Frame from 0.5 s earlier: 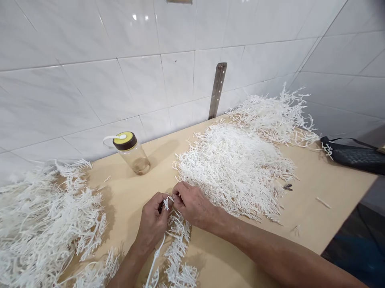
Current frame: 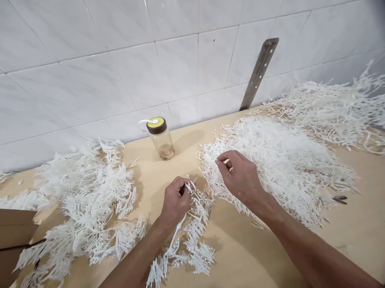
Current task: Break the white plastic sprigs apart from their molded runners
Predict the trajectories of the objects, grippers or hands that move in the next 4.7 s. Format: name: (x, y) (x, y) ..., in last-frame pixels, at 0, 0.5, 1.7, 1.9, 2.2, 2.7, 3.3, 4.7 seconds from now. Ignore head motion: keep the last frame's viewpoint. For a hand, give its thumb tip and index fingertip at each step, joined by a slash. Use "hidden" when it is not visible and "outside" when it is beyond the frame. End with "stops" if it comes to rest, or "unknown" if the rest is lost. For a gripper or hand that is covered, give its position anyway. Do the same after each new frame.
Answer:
white plastic runner with sprigs: (188, 232) (190, 237) (191, 240) (192, 240) (193, 238) (193, 242) (190, 243) (189, 236)
left hand: (191, 186)/(195, 187) (191, 190)/(198, 187) (195, 188)/(196, 197) (196, 188)/(197, 195) (196, 187)/(194, 198) (196, 190)/(194, 200) (197, 190)/(195, 199) (197, 189)/(197, 174)
right hand: (220, 162)/(219, 163) (199, 185)/(194, 184) (206, 178)/(203, 183) (219, 165)/(217, 168) (212, 170)/(206, 169) (203, 185)/(201, 190) (217, 167)/(214, 171) (228, 155)/(229, 155)

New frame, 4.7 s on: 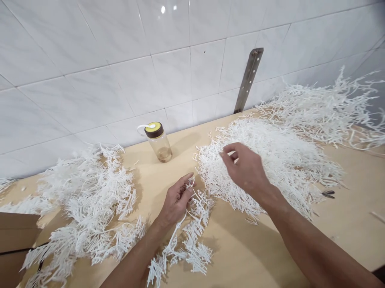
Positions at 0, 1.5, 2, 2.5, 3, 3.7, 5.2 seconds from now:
white plastic runner with sprigs: (186, 232) (185, 226) (182, 228) (181, 226) (181, 229) (182, 231) (178, 227)
left hand: (193, 188)/(193, 174) (196, 190)/(192, 182) (190, 183)/(189, 184) (189, 181)/(187, 185) (190, 184)/(189, 185) (188, 182)/(187, 188) (191, 183)/(187, 189)
right hand: (220, 154)/(222, 155) (194, 177)/(197, 182) (191, 184)/(196, 190) (192, 182)/(194, 184) (192, 182)/(198, 190) (208, 169)/(209, 172) (195, 187)/(198, 191)

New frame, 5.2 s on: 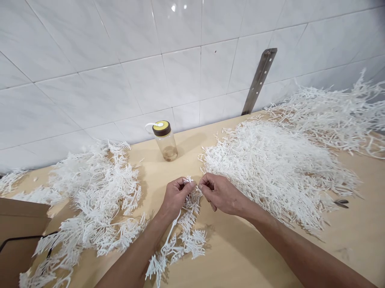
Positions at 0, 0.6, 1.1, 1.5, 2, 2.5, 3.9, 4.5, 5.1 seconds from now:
white plastic runner with sprigs: (182, 226) (185, 228) (184, 225) (186, 231) (184, 230) (182, 227) (187, 230) stops
left hand: (197, 183)/(192, 189) (195, 182)/(190, 189) (198, 185)/(195, 190) (204, 191)/(200, 195) (203, 191)/(197, 189) (197, 185)/(196, 188) (199, 183)/(197, 192) (200, 186)/(196, 194) (201, 187)/(195, 197)
right hand: (201, 187)/(203, 192) (205, 183)/(205, 186) (233, 157)/(233, 155) (203, 186)/(200, 191) (201, 185)/(202, 189) (200, 181)/(202, 187) (202, 184)/(198, 187) (202, 186)/(202, 191) (208, 183)/(207, 187)

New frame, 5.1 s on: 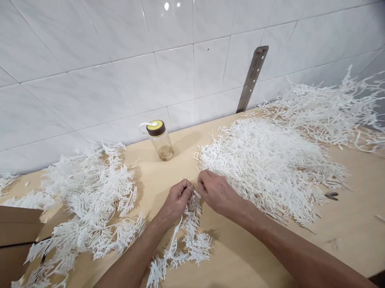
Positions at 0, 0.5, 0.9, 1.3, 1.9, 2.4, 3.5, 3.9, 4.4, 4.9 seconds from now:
white plastic runner with sprigs: (185, 232) (184, 232) (184, 232) (187, 233) (187, 231) (186, 230) (183, 223) stops
left hand: (197, 186)/(191, 196) (193, 181)/(190, 191) (195, 182)/(191, 191) (195, 184)/(190, 194) (187, 178)/(187, 185) (187, 178)/(186, 186) (181, 174)/(187, 180) (174, 170)/(192, 181) (197, 186)/(193, 191) (196, 185)/(192, 192)
right hand: (204, 181)/(203, 186) (205, 174)/(203, 172) (197, 184)/(197, 188) (199, 183)/(199, 190) (206, 173)/(204, 175) (197, 189)/(193, 192) (199, 187)/(199, 191) (201, 182)/(201, 186) (198, 183)/(198, 186) (200, 180)/(197, 184)

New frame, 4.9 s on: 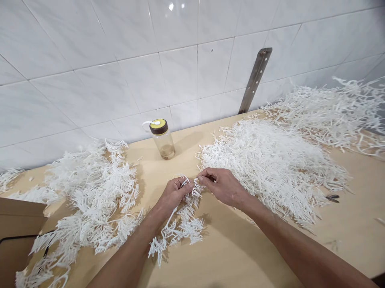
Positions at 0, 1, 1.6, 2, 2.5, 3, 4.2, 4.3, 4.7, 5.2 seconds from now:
white plastic runner with sprigs: (182, 218) (182, 221) (185, 219) (185, 218) (187, 218) (186, 221) (188, 221) (188, 221) (189, 222) (188, 228)
left hand: (197, 183)/(193, 190) (197, 184)/(192, 194) (196, 181)/(192, 192) (197, 182)/(194, 190) (199, 181)/(194, 191) (200, 184)/(194, 192) (199, 182)/(196, 187) (201, 184)/(197, 187) (203, 189)/(196, 192) (206, 193)/(197, 198)
right hand: (201, 178)/(198, 183) (223, 160)/(221, 163) (241, 147)/(238, 144) (202, 181)/(196, 181) (201, 182)/(200, 187) (212, 172)/(211, 176) (203, 181)/(201, 186) (203, 180)/(200, 184) (203, 182)/(201, 187) (216, 168)/(214, 173)

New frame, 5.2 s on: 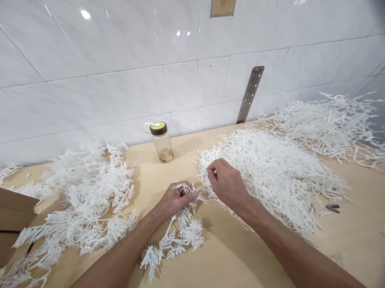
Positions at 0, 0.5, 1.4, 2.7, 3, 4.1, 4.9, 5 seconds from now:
left hand: (200, 192)/(191, 198) (199, 190)/(192, 197) (192, 179)/(187, 191) (193, 180)/(189, 191) (194, 182)/(188, 193) (193, 182)/(189, 191) (191, 180)/(186, 190) (191, 180)/(186, 190)
right hand: (211, 169)/(209, 174) (202, 184)/(196, 187) (200, 180)/(199, 185) (199, 189)/(198, 193) (198, 190)/(197, 195) (199, 188)/(199, 193) (211, 170)/(212, 172) (210, 170)/(211, 172)

